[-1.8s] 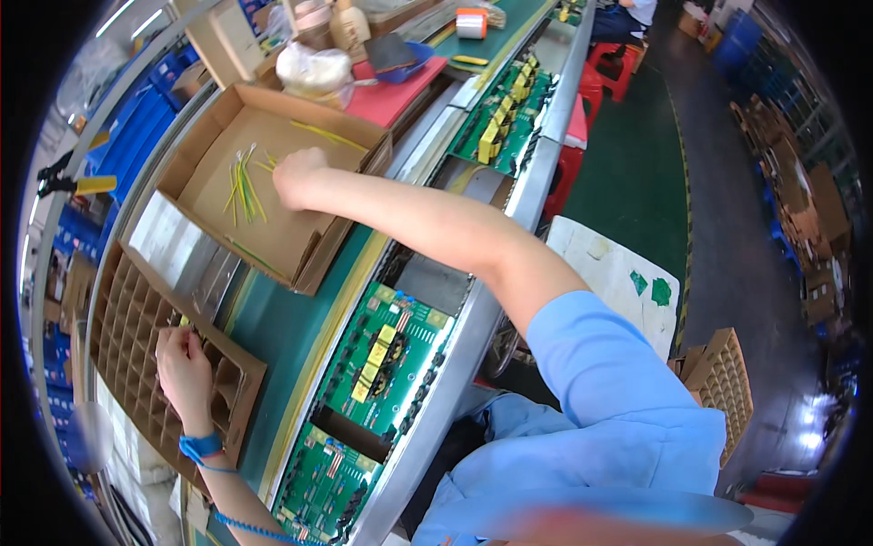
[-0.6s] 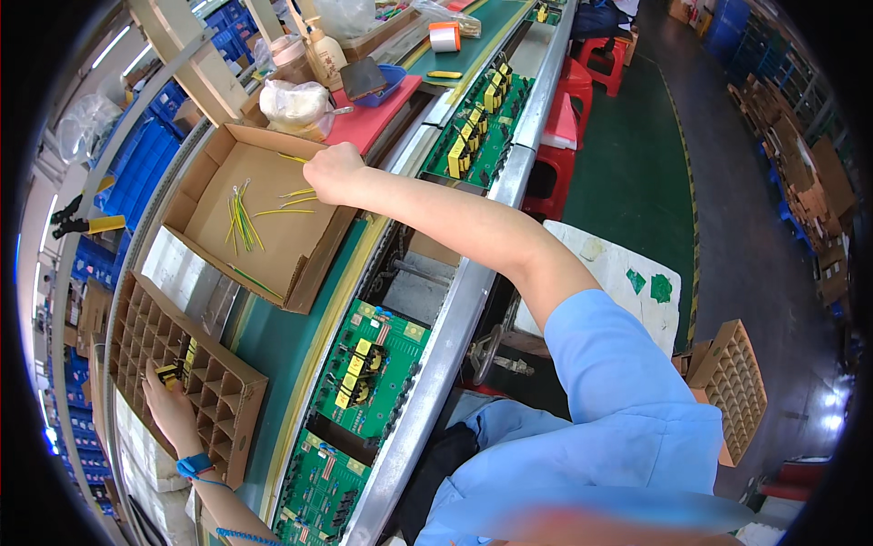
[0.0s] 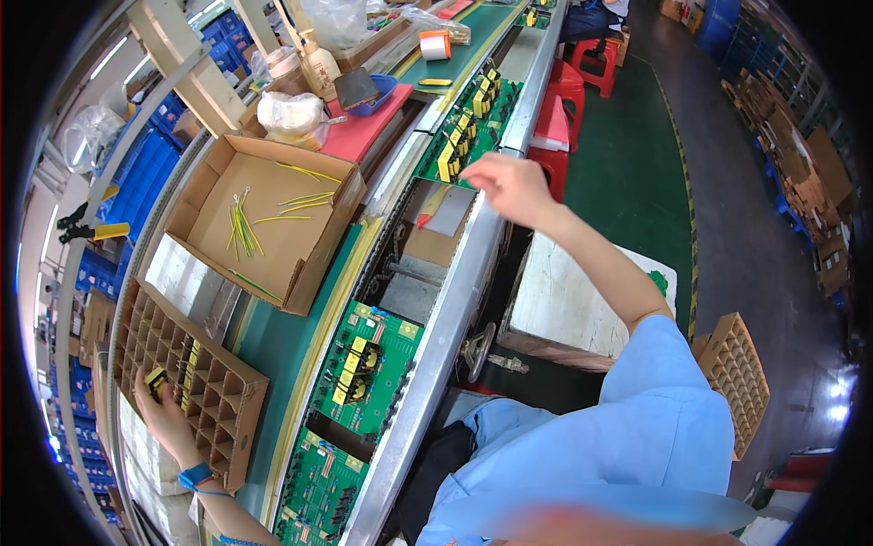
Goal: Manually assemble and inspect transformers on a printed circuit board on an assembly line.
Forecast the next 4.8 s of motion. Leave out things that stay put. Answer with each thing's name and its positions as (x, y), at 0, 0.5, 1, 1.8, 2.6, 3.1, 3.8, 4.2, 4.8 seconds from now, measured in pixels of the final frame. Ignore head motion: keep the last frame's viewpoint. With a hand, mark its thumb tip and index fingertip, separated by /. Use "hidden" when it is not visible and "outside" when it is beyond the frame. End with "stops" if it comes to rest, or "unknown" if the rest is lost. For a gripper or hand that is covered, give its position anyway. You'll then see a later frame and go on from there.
yellow and black transformer: (155, 379) (144, 417) (154, 429) (146, 437) (157, 454) (161, 458) (167, 469) (174, 488) outside
left hand: (163, 388)/(142, 365) (145, 418)/(102, 416) (161, 436)/(112, 428) (164, 440)/(88, 432) (161, 459)/(109, 451) (169, 466)/(113, 456) (172, 475)/(120, 470) (184, 493)/(129, 487) outside
right hand: (473, 180)/(467, 176) (516, 119)/(505, 106) (482, 111)/(468, 102) (479, 120)/(466, 107) (489, 107)/(480, 103) (491, 107)/(480, 103) (502, 103)/(486, 95) (495, 112)/(469, 104) (413, 263)/(372, 277)

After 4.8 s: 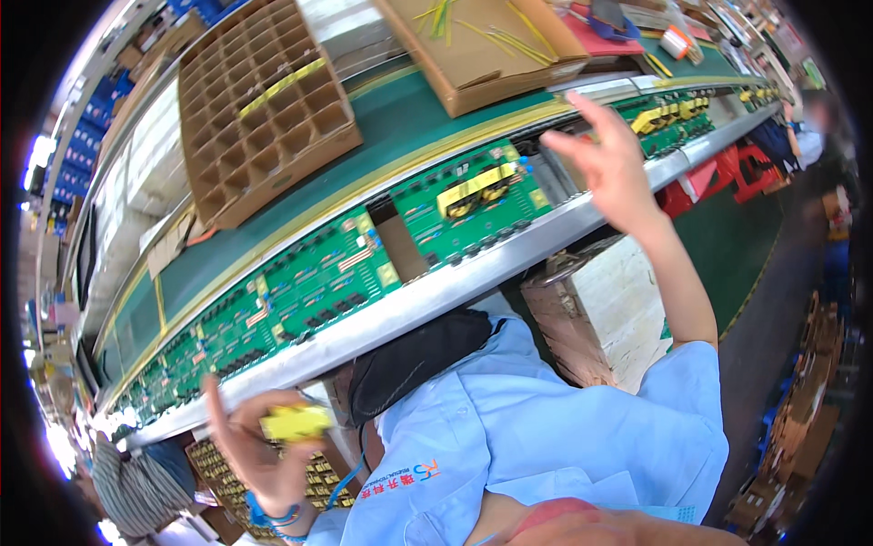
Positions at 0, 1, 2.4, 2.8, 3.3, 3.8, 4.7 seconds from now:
yellow and black transformer: (295, 422) (335, 435) (284, 466) (284, 460) (292, 457) (292, 458) (285, 459)
left hand: (319, 433)/(201, 366) (347, 446)/(308, 407) (285, 462)/(271, 470) (286, 456)/(273, 467) (295, 451)/(283, 464) (294, 452)/(284, 464) (285, 452)/(274, 465)
right hand: (589, 155)/(556, 134) (321, 289)/(275, 295) (168, 369)/(162, 381) (142, 382)/(130, 394) (130, 397)/(123, 405) (138, 394)/(132, 397) (124, 386)/(117, 389)

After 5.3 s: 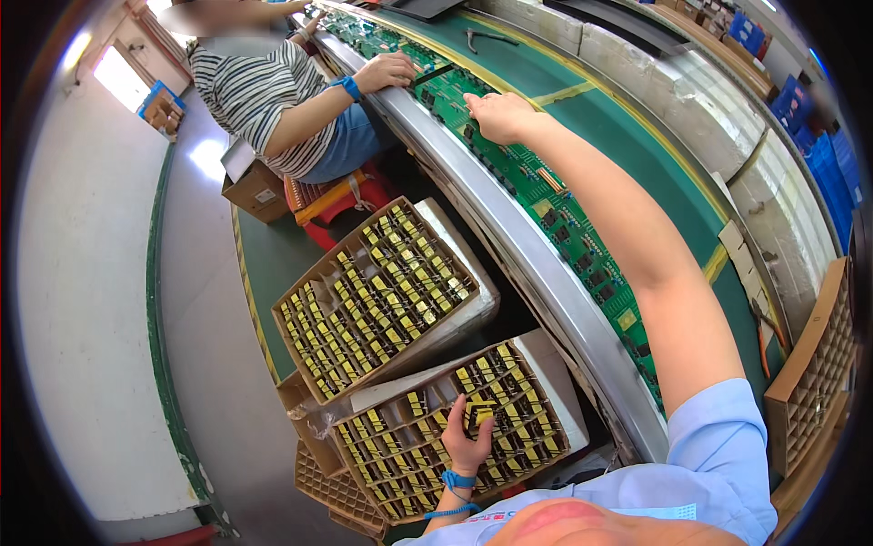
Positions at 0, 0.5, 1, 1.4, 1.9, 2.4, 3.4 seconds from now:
right hand: (484, 121)/(469, 100) (482, 121)/(473, 103) (482, 121)/(473, 104) (484, 119)/(476, 107) (551, 102)/(522, 76) outside/(747, 532) outside

